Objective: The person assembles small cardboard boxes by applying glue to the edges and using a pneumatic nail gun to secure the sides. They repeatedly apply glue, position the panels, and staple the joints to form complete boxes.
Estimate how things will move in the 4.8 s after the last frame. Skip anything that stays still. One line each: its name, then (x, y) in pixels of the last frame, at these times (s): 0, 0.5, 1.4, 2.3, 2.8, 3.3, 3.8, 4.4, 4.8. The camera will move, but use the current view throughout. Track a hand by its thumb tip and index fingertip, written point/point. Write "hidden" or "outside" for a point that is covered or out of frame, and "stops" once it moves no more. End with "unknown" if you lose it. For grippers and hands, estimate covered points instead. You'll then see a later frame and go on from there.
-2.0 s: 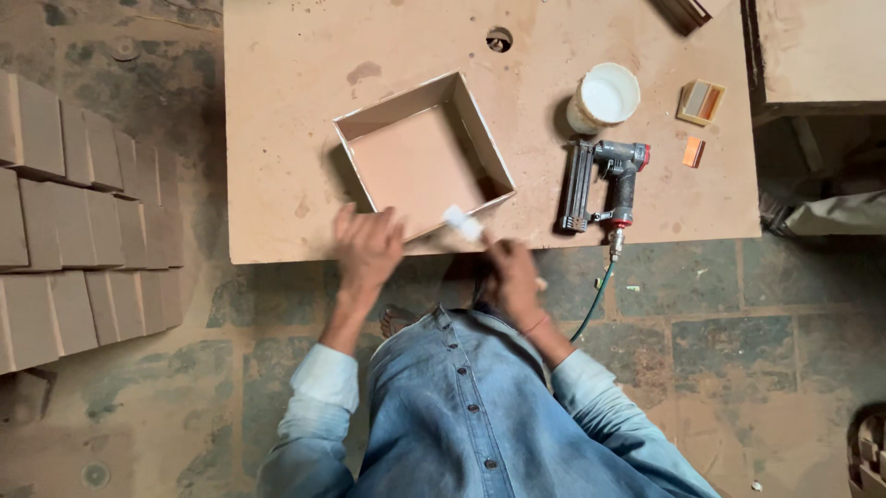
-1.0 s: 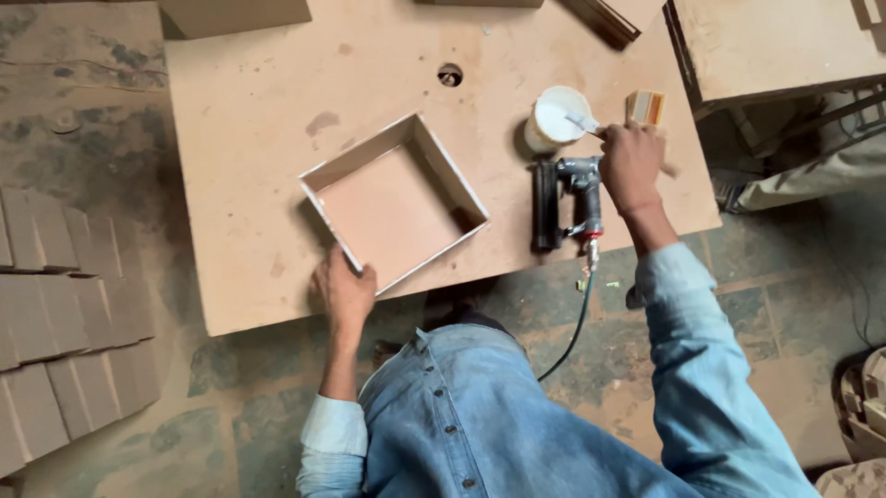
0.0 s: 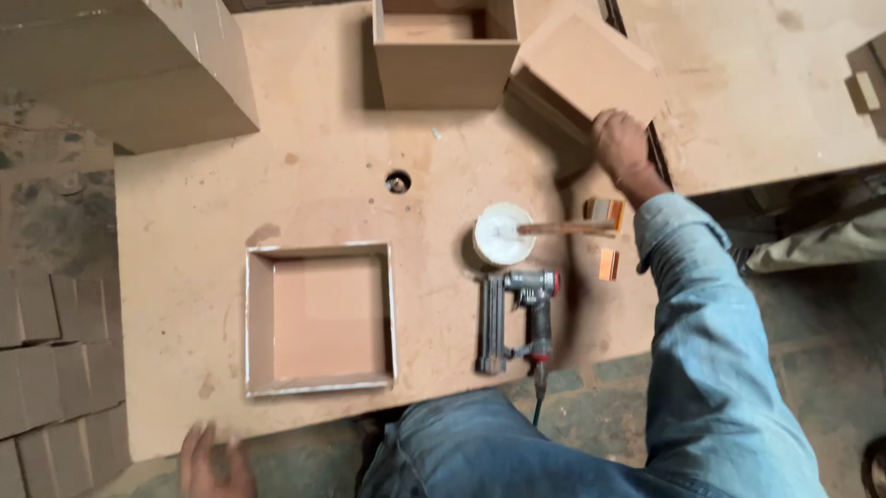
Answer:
square fiberboard box body: (321, 320) (321, 320) (341, 314) (367, 318) (369, 315) (364, 313) (371, 312) (360, 313) (361, 314)
square fiberboard panel: (588, 69) (579, 103) (298, 346) (338, 349) (344, 347) (347, 342) (347, 345) (321, 350) (319, 351)
gray and red pneumatic nail gun: (519, 318) (519, 318) (519, 318) (519, 318) (519, 318) (526, 316) (540, 340) (447, 422) (443, 428)
left hand: (237, 434)/(212, 426) (234, 394)/(219, 374) (308, 365)/(275, 329) (342, 381)/(316, 364) (338, 383)/(316, 364) (331, 385)/(310, 369) (345, 381)/(325, 366) stops
right hand: (606, 126)/(613, 115) (690, 87)/(686, 94) (399, 332)/(405, 309) (455, 358)/(461, 339) (455, 357)/(461, 340) (520, 324)/(528, 303) (542, 349)/(541, 339) (451, 443)/(458, 412) (447, 452)/(455, 422)

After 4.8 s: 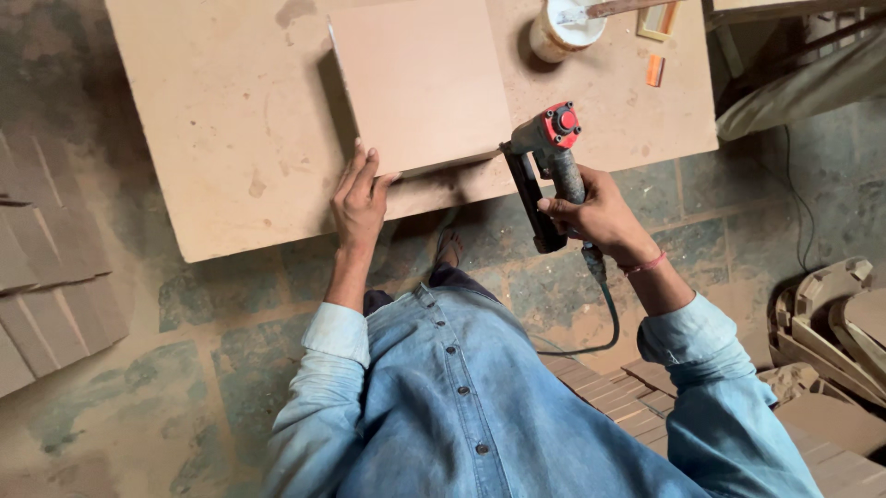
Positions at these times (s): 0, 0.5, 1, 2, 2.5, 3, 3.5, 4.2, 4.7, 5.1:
square fiberboard box body: (417, 94) (415, 96) (419, 93) (437, 85) (427, 94) (424, 90) (425, 88) (416, 82) stops
square fiberboard panel: (419, 83) (419, 87) (423, 82) (440, 73) (429, 85) (427, 80) (428, 78) (419, 73) stops
gray and red pneumatic nail gun: (548, 170) (490, 180) (453, 186) (507, 177) (557, 179) (534, 189) (475, 183) (456, 178) (452, 179) (412, 174)
left hand: (390, 175)/(373, 152) (380, 179)/(375, 155) (376, 187)/(382, 154) (384, 39)/outside (387, 165)/(371, 136) (387, 163)/(372, 137) (378, 160)/(377, 138) stops
right hand: (540, 205)/(542, 182) (493, 215)/(495, 195) (461, 223)/(467, 204) (498, 196)/(507, 192) (546, 205)/(549, 184) (522, 218)/(526, 196) (474, 218)/(477, 196) (457, 213)/(465, 201) (453, 213)/(464, 202) (419, 210)/(422, 192)

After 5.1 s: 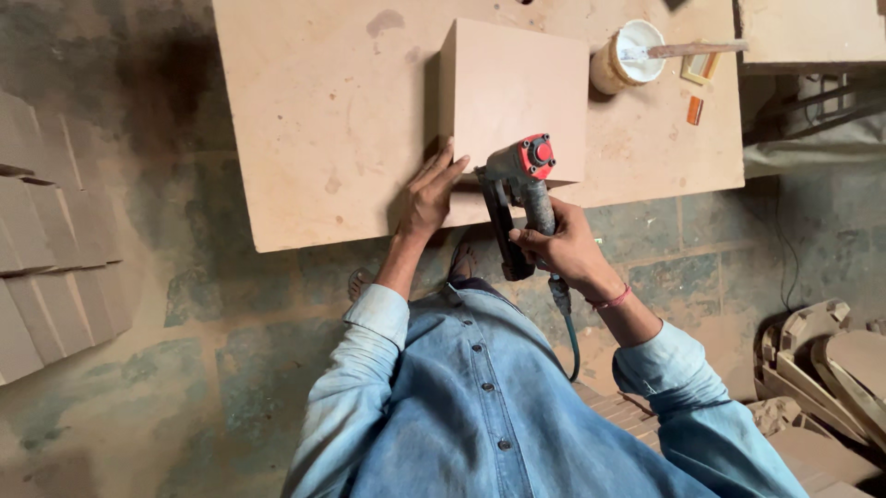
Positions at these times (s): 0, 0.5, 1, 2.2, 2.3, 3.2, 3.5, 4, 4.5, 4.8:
square fiberboard box body: (515, 108) (518, 106) (511, 109) (477, 106) (478, 107) (480, 100) (482, 101) (483, 91) (485, 100) (483, 88)
square fiberboard panel: (521, 101) (524, 99) (516, 101) (480, 96) (481, 98) (485, 90) (488, 92) (488, 82) (487, 91) (487, 77)
gray and red pneumatic nail gun: (521, 201) (528, 204) (566, 215) (598, 200) (598, 201) (546, 196) (530, 197) (499, 188) (535, 209) (570, 174)
left hand: (453, 174)/(466, 155) (441, 189)/(467, 153) (469, 72)/(478, 28) (447, 174)/(429, 152) (449, 174)/(430, 152) (439, 174)/(436, 154) (437, 173)/(438, 155) (426, 193)/(443, 150) (436, 85)/(436, 43) (424, 86)/(406, 37)
right hand: (513, 234)/(516, 217) (519, 238)/(530, 229) (550, 235)/(563, 233) (582, 229)/(589, 218) (580, 230)/(590, 219) (540, 232)/(543, 214) (527, 232)/(529, 214) (501, 225)/(500, 203) (526, 237)/(532, 223) (555, 195)/(561, 184)

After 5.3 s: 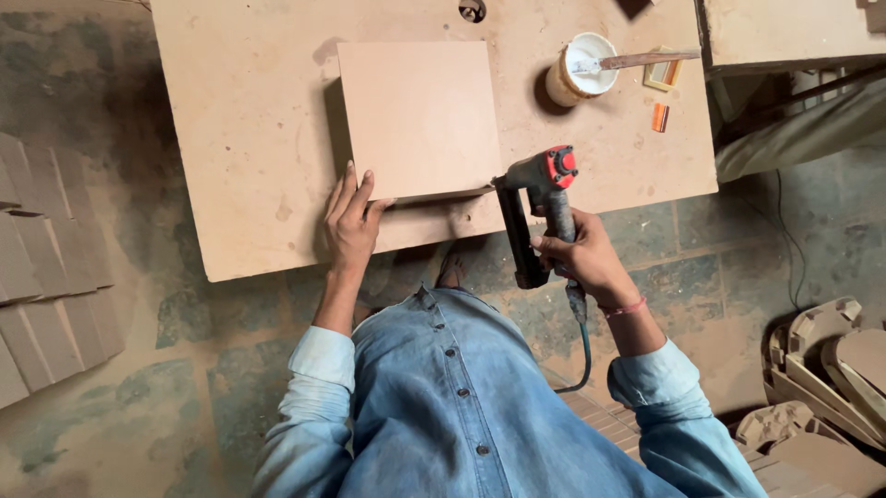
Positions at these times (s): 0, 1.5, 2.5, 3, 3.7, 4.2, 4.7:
square fiberboard box body: (418, 127) (413, 121) (415, 118) (407, 120) outside outside outside
square fiberboard panel: (419, 119) (411, 113) (416, 109) (408, 112) hidden hidden outside
gray and red pneumatic nail gun: (539, 212) (435, 212) (577, 160) (558, 147) stops
left hand: (390, 200)/(369, 174) (371, 197)/(380, 174) (351, 150)/(330, 122) (352, 170)/(338, 158) outside outside outside
right hand: (532, 243)/(531, 213) (445, 249)/(442, 221) (589, 161)/(582, 156) (488, 119)/(471, 107) outside outside outside

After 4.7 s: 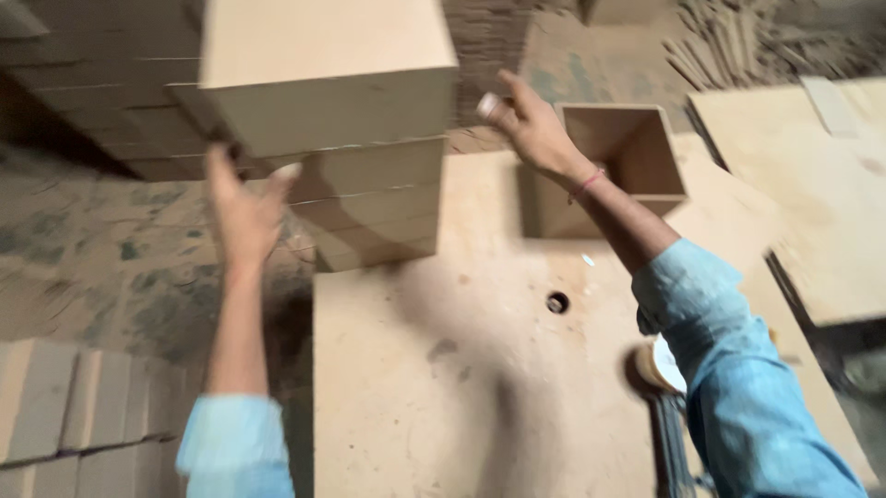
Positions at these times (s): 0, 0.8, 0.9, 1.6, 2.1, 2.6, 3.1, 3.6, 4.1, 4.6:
wooden-handled glue brush: (784, 357) (784, 357) (784, 357) (784, 357) (784, 357) (750, 367) (753, 354) (769, 376) (764, 395) (714, 451)
square fiberboard box body: (613, 159) (588, 175) (592, 164) (531, 220) (482, 398) (489, 429) (531, 452) (536, 445) (531, 435) (511, 424)
left hand: (297, 178)/(235, 148) (574, 359)/(564, 340) (591, 361)/(582, 341) (528, 373)/(508, 349) (449, 443)/(393, 430) (429, 456)/(418, 411) (469, 481)/(450, 446) (475, 481)/(460, 448) (469, 468)/(453, 435) (437, 424)/(435, 388)
right hand: (497, 115)/(507, 74) (602, 222)/(598, 214) (599, 224)/(594, 218) (585, 274)/(591, 271) (540, 472)/(540, 459) (684, 376)/(679, 348) (710, 348)/(704, 332) (728, 363)/(719, 347) (737, 379)/(729, 381) (686, 432)/(672, 412)

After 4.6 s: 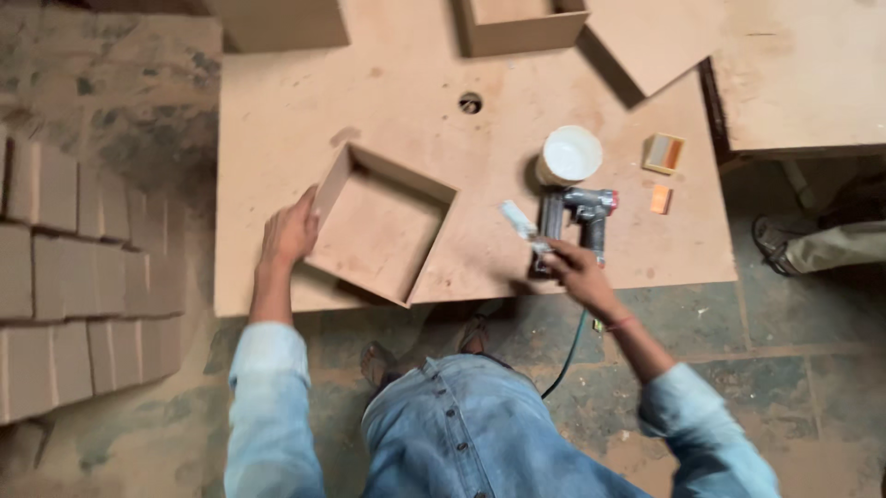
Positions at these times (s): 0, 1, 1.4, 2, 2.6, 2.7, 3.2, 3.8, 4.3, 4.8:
wooden-handled glue brush: (550, 252) (458, 317) (479, 302) (386, 336) (439, 307) (403, 323) (420, 311) (423, 309) (508, 281) (610, 166)
square fiberboard box body: (381, 224) (390, 221) (406, 228) (400, 228) (399, 213) (403, 214) (416, 210) (409, 214) (414, 207) (410, 206)
left hand: (313, 217)/(315, 183) (325, 225)/(320, 195) (326, 252)/(316, 233) (343, 268)/(355, 213) (356, 249)/(360, 237) (333, 235)/(341, 218) (365, 250)/(371, 204) (350, 251)/(349, 237) (364, 262)/(386, 216) (412, 297)/(422, 261)
right hand: (549, 255)/(544, 239) (481, 325)/(459, 305) (481, 320)/(473, 293) (410, 353)/(390, 324) (448, 326)/(440, 293) (428, 335)/(416, 304) (434, 328)/(425, 300) (444, 336)/(433, 298) (503, 294)/(512, 272) (594, 170)/(586, 161)

